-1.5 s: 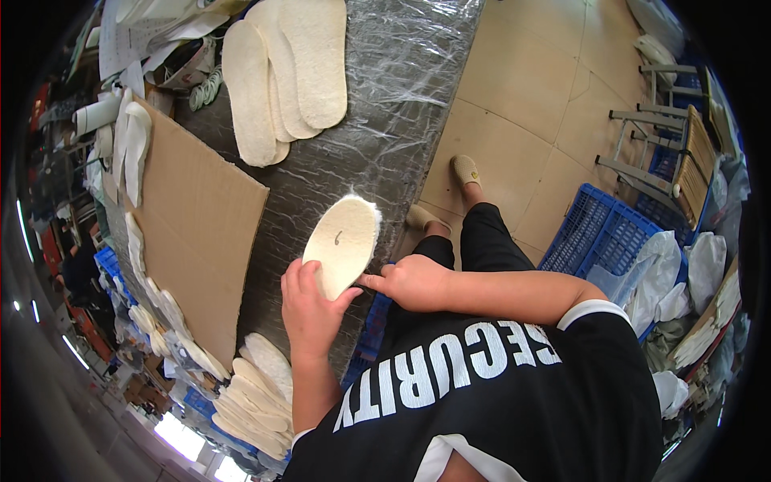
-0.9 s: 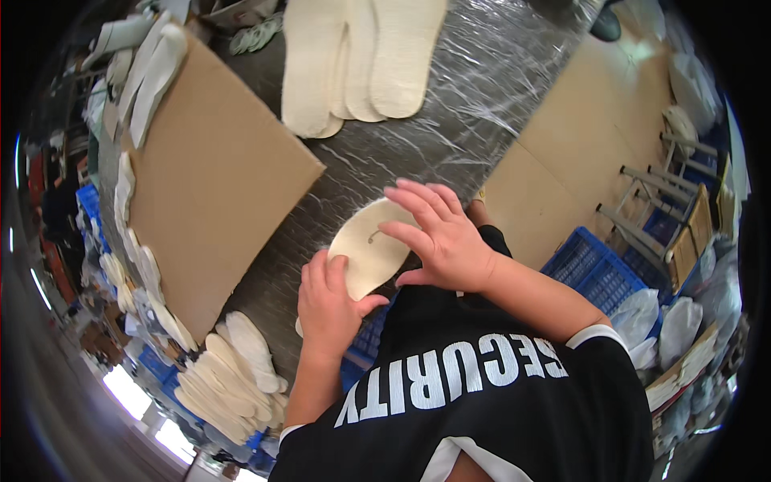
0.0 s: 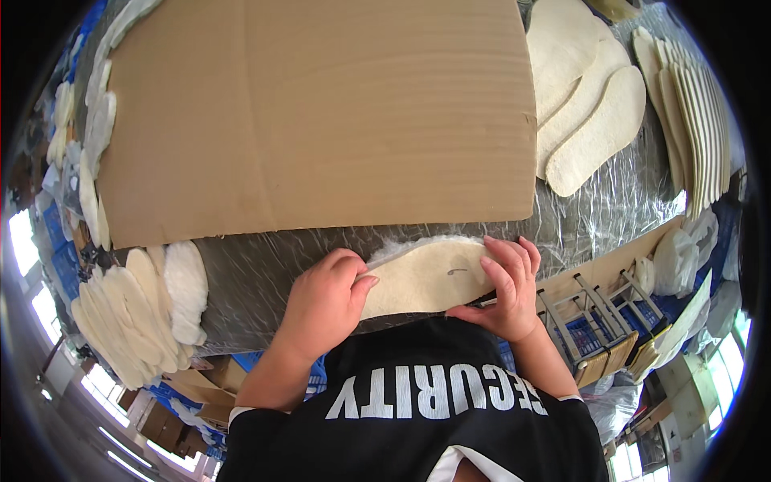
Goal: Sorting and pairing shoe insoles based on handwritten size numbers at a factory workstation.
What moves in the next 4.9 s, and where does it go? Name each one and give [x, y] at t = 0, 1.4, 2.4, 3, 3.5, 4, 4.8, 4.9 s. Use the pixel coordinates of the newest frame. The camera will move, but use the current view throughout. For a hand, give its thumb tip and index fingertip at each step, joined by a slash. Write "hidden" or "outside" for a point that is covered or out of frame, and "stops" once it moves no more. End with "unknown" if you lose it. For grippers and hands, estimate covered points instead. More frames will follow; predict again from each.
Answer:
cream felt insole with fur lining: [422, 277] [384, 274] [374, 283] [382, 274] [385, 277] [385, 276] [402, 344] [401, 352]
left hand: [370, 281]/[358, 276] [320, 275]/[328, 268] [324, 292]/[335, 288] [328, 294]/[326, 293] [314, 299]/[309, 300] [330, 294]/[311, 276] [341, 362]/[312, 365] [338, 368]/[304, 360]
right hand: [449, 314]/[483, 258] [374, 307]/[338, 259] [378, 305]/[338, 257] [373, 297]/[342, 245] [339, 284]/[335, 260] [352, 271]/[346, 252] [345, 298]/[347, 314] [347, 309]/[349, 324]

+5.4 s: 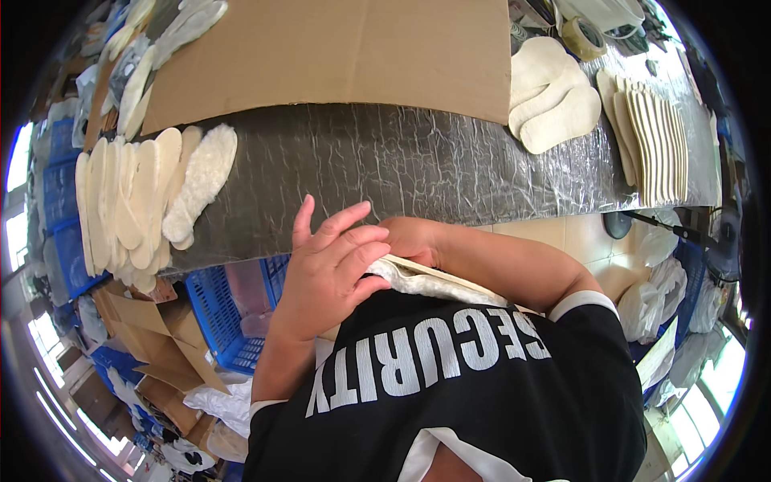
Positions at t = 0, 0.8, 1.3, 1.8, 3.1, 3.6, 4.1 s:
cream felt insole with fur lining: [422, 278] [395, 270] [412, 285] [409, 283] [402, 281] [402, 281] [399, 220]
left hand: [381, 280]/[377, 249] [371, 275]/[368, 261] [391, 291]/[388, 282] [393, 294]/[389, 289] [381, 287]/[373, 270] [394, 285]/[385, 278] [364, 257]/[359, 247]
right hand: [352, 249]/[347, 261] [400, 282]/[402, 255] [396, 281]/[402, 278] [407, 270]/[412, 271] [428, 280]/[420, 272] [416, 283]/[417, 273] [417, 247]/[411, 234]

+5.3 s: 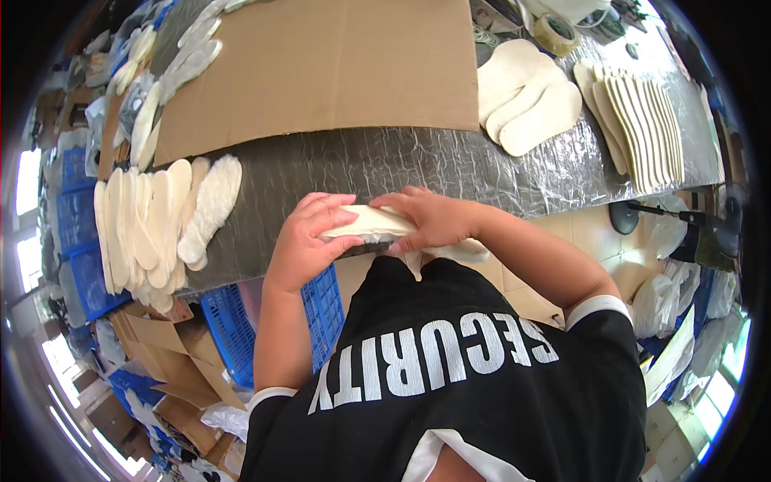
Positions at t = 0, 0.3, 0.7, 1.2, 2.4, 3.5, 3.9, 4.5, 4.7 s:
cream felt insole with fur lining: [392, 228] [425, 267] [442, 283] [443, 283] [462, 281] [447, 285] [446, 283] [445, 278] [430, 205]
left hand: [357, 247]/[352, 217] [378, 258]/[377, 236] [382, 256]/[388, 250] [388, 255]/[384, 252] [392, 254]/[396, 236] [417, 270]/[414, 267] [408, 268]/[404, 268] [439, 283]/[440, 279] [423, 241]/[427, 225]
right hand: [394, 250]/[376, 203] [398, 267]/[377, 240] [409, 256]/[386, 260] [415, 258]/[398, 256] [468, 301]/[404, 261] [431, 258]/[411, 268] [477, 301]/[454, 279] [471, 291]/[461, 277] [465, 238]/[456, 219]

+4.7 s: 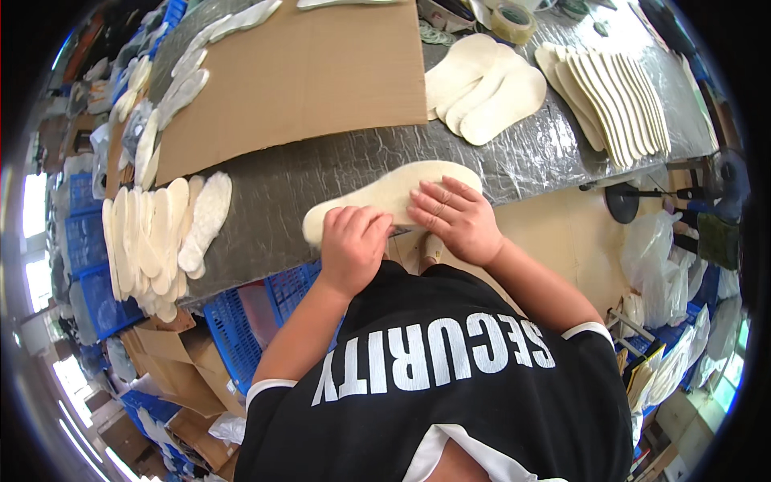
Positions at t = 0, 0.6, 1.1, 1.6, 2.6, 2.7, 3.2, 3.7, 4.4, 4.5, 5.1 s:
cream felt insole with fur lining: [393, 200] [406, 196] [398, 206] [400, 211] [395, 213] [396, 212] [411, 205] [389, 208] [396, 264] [395, 264] [375, 264]
left hand: [390, 235]/[391, 219] [386, 247]/[367, 215] [358, 218]/[350, 204] [361, 227]/[351, 216] [342, 233]/[335, 226] [348, 235]/[337, 228] [390, 281]/[373, 253] [381, 256]/[382, 257] [394, 264]/[400, 259] [393, 265]/[399, 260] [381, 271]/[382, 270]
right hand: [432, 229]/[419, 211] [388, 221]/[378, 175] [393, 216]/[380, 180] [381, 213]/[381, 204] [383, 228]/[388, 207] [389, 237]/[393, 238] [399, 211]/[382, 225] [384, 242]/[382, 230] [401, 257]/[404, 266] [400, 257]/[404, 267] [395, 266]/[399, 267]

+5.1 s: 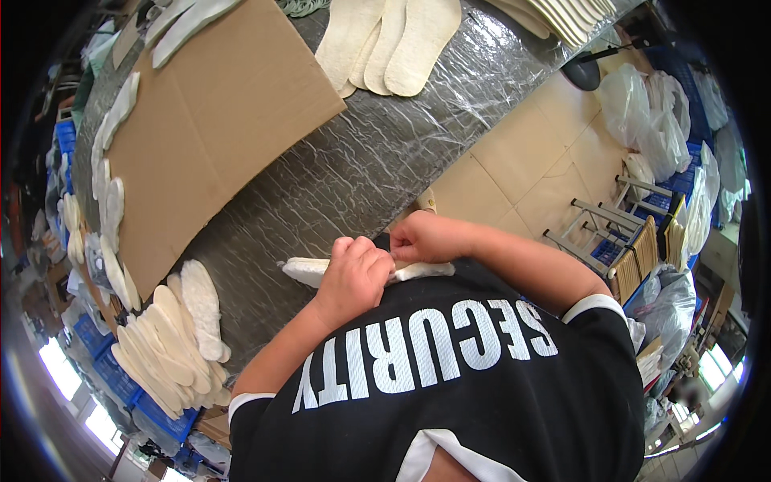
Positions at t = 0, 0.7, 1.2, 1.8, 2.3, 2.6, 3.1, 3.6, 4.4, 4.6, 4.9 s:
cream felt insole with fur lining: [373, 270] [368, 272] [366, 272] [353, 258] [342, 253] [342, 253] [340, 254] [341, 203] [236, 296] [207, 314] [185, 312]
left hand: [384, 274]/[383, 275] [375, 274]/[372, 271] [369, 270]/[368, 268] [377, 278]/[372, 262] [384, 273]/[385, 267] [383, 271]/[387, 265] [384, 263]/[386, 263] [375, 242]/[360, 224] [242, 311]/[215, 299] [218, 313]/[188, 313] [187, 295]/[171, 292]
right hand: [394, 261]/[399, 256] [399, 270]/[398, 266] [401, 276]/[399, 269] [408, 264]/[410, 260] [410, 264]/[415, 259] [411, 261]/[415, 259] [412, 264]/[419, 260] [399, 217]/[384, 206] [313, 281]/[275, 261] [288, 338]/[249, 316] [311, 268]/[295, 251]

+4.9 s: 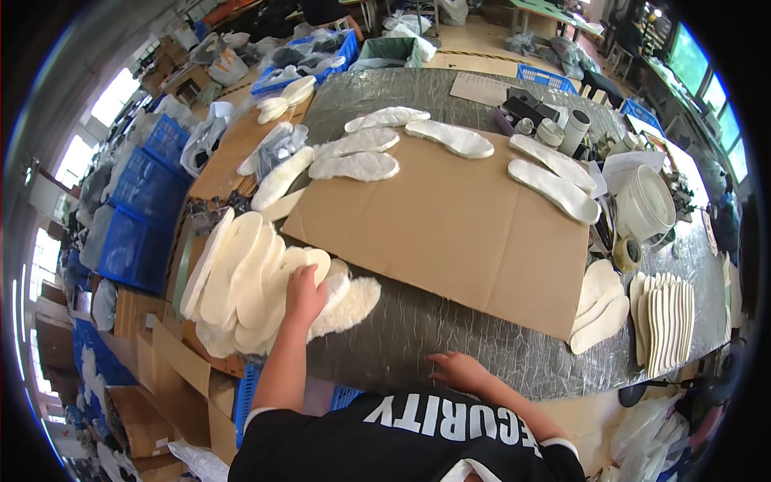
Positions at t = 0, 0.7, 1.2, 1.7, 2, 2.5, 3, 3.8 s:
cream felt insole with fur lining: [323, 295] [325, 311] [325, 311] [325, 311] [325, 311] [325, 311] [325, 311] hidden
pair of white furry insole liners: [355, 155] [362, 169] [384, 91] [565, 330] [481, 358] [469, 351] [479, 352] [479, 352]
large brown cardboard sheet: [448, 227] [448, 227] [448, 227] [448, 227] [448, 227] [448, 227] [455, 218] [385, 258]
left hand: [322, 282]/[313, 263] [305, 158]/[307, 171] [385, 100]/[376, 104] [492, 231]/[492, 238] [405, 317]/[405, 319] [388, 320]/[381, 319] [399, 285]/[403, 287] [250, 217]/[261, 201]
right hand: [430, 379]/[427, 359] [486, 371]/[486, 374] [481, 360]/[479, 366] [546, 373]/[511, 350] [538, 380]/[524, 365] [514, 369]/[518, 358] [551, 303]/[547, 292] [563, 317]/[527, 309]

